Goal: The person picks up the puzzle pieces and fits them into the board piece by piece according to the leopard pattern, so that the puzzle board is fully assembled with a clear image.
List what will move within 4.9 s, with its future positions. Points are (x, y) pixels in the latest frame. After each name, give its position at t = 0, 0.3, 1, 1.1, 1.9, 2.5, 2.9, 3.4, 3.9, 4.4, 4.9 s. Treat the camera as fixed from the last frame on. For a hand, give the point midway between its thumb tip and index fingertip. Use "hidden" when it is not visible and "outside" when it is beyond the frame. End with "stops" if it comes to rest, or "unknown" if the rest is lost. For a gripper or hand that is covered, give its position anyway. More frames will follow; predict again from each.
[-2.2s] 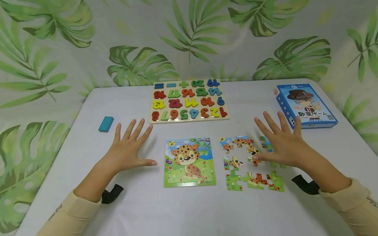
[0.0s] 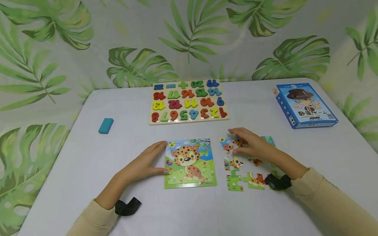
blue corner puzzle piece with yellow logo and ear: (227, 146) (227, 145) (209, 137) (196, 140) (176, 150) (175, 148) stops
right hand: (232, 140) (230, 142) (213, 138) (202, 140) (181, 149) (180, 149) (179, 149) (210, 134) (246, 132) (247, 139) (246, 139)

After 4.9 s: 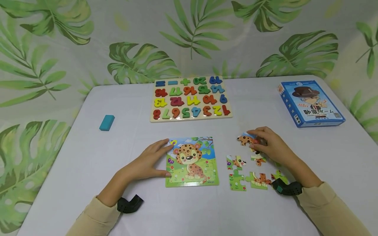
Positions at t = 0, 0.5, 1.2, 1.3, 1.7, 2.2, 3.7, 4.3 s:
puzzle piece with spotted leopard forehead: (247, 139) (247, 140) (211, 139) (202, 140) (189, 145) stops
right hand: (250, 138) (249, 140) (215, 140) (207, 141) (195, 145) (193, 147) (273, 132) (273, 140)

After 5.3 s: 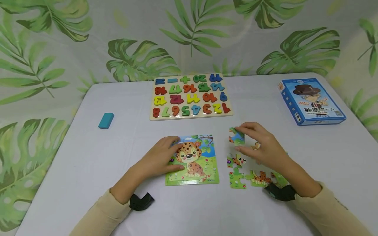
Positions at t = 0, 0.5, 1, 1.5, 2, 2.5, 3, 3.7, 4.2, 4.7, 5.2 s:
blue corner puzzle piece with tree leaves: (237, 135) (207, 145) (205, 145) stops
puzzle piece with leopard cheek and butterfly: (236, 160) (236, 160) (236, 160) (236, 160) (236, 160) (236, 160) (235, 160) (214, 152) (180, 159) (178, 158) (176, 157)
left hand: (187, 155) (195, 155) (201, 159) (200, 157) (182, 150) (172, 158) (173, 162) (173, 163) (173, 164) (175, 167) (175, 168)
right hand: (238, 139) (208, 145) (204, 146) (205, 147) (234, 145) (240, 155) (239, 161) (218, 153) (187, 159) (182, 158) (182, 158)

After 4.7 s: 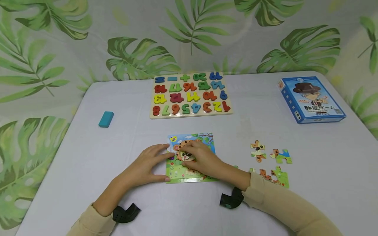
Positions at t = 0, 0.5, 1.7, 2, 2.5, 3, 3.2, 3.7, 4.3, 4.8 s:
puzzle piece with leopard nose and eye: (258, 150) (258, 150) (258, 150) (258, 150) (258, 150) (249, 148) (232, 150) (200, 153) (192, 156) (191, 156)
right hand: (183, 157) (182, 157) (258, 146) (257, 148) (256, 151) (247, 148) (232, 150) (201, 153) (191, 155) (191, 157)

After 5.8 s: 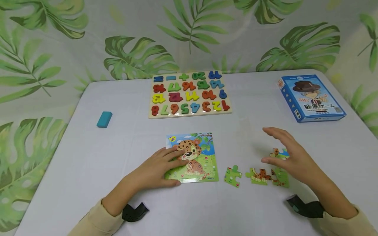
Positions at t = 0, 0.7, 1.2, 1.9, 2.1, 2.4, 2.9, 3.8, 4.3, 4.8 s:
blue and green edge puzzle piece with spotted tab: (281, 153) (281, 154) (281, 154) (255, 149) (231, 154) (207, 157) stops
right hand: (263, 145) (282, 151) (282, 154) (256, 152) (233, 155) (210, 158) (204, 155) (219, 156) (235, 168) (235, 173)

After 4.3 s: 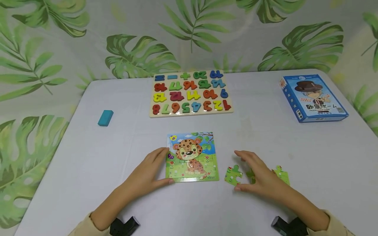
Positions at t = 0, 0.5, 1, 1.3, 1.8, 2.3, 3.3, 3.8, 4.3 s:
green corner puzzle piece with grass and flowers: (233, 176) (233, 176) (234, 175) (221, 169) (185, 169) (177, 171) stops
left hand: (175, 163) (174, 165) (173, 165) (172, 166) (172, 166) (175, 172) (175, 176) stops
right hand: (236, 168) (236, 173) (236, 173) (226, 167) (188, 166) (180, 167) (207, 159) (257, 160) (257, 171)

